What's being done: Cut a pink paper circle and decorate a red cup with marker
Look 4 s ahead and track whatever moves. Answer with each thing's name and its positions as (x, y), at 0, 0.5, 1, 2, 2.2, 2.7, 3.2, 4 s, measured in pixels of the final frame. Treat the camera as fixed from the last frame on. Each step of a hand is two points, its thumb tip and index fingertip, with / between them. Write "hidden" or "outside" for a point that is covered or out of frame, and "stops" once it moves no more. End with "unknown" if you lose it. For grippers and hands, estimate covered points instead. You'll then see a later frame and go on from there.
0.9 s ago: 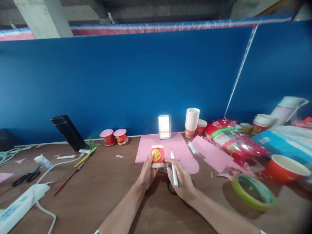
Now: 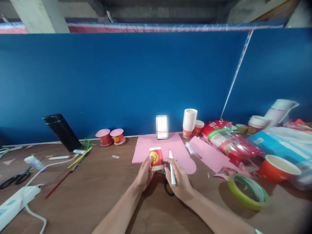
right hand: (168, 167)/(163, 161) (170, 165)/(164, 160) (172, 167)/(167, 166) (169, 167)/(166, 170) (170, 167)/(166, 170) (169, 168)/(166, 169) stops

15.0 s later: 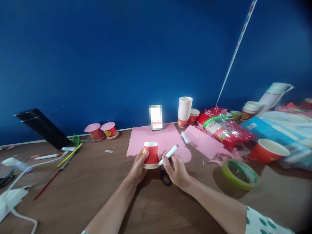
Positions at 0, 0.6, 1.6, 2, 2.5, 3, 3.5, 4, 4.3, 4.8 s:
white marker: (169, 155) (173, 157) (168, 161) (169, 160) (169, 159) (168, 158) stops
right hand: (165, 156)/(163, 159) (168, 158)/(165, 159) (164, 163)/(160, 164) (164, 162)/(160, 164) (164, 161)/(161, 164) (164, 161)/(161, 162) (166, 158)/(163, 160) stops

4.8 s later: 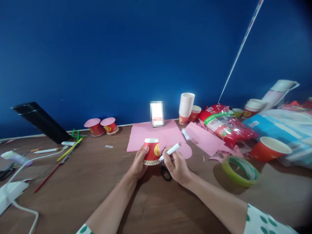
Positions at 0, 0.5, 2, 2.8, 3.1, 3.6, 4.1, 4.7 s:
white marker: (170, 152) (177, 149) (168, 159) (168, 158) (169, 157) stops
right hand: (166, 153)/(163, 155) (171, 147)/(168, 152) (163, 161)/(158, 163) (164, 159)/(159, 160) (165, 158)/(160, 158) (163, 158)/(159, 161) (166, 156)/(162, 158) (165, 156)/(161, 159)

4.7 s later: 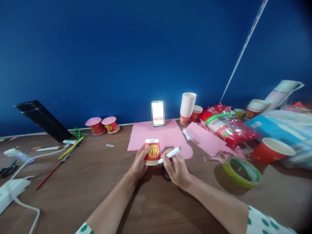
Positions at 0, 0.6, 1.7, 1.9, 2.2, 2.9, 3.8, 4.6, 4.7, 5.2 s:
red paper cup with gold emblem: (153, 152) (153, 152) (152, 152) (151, 152) (151, 151) (147, 146) (150, 145) (149, 149) stops
left hand: (150, 145)/(155, 146) (151, 146)/(154, 146) (149, 146)/(154, 146) (147, 145)/(154, 146) (147, 145)/(154, 146) (142, 141)/(149, 140) (141, 141)/(152, 140) (146, 142)/(151, 141) (146, 142)/(150, 141) (144, 142)/(149, 141)
right hand: (165, 156)/(162, 159) (167, 155)/(164, 156) (167, 153)/(164, 156) (166, 153)/(163, 157) (167, 152)/(164, 156) (164, 152)/(161, 150) (162, 152)/(161, 146) stops

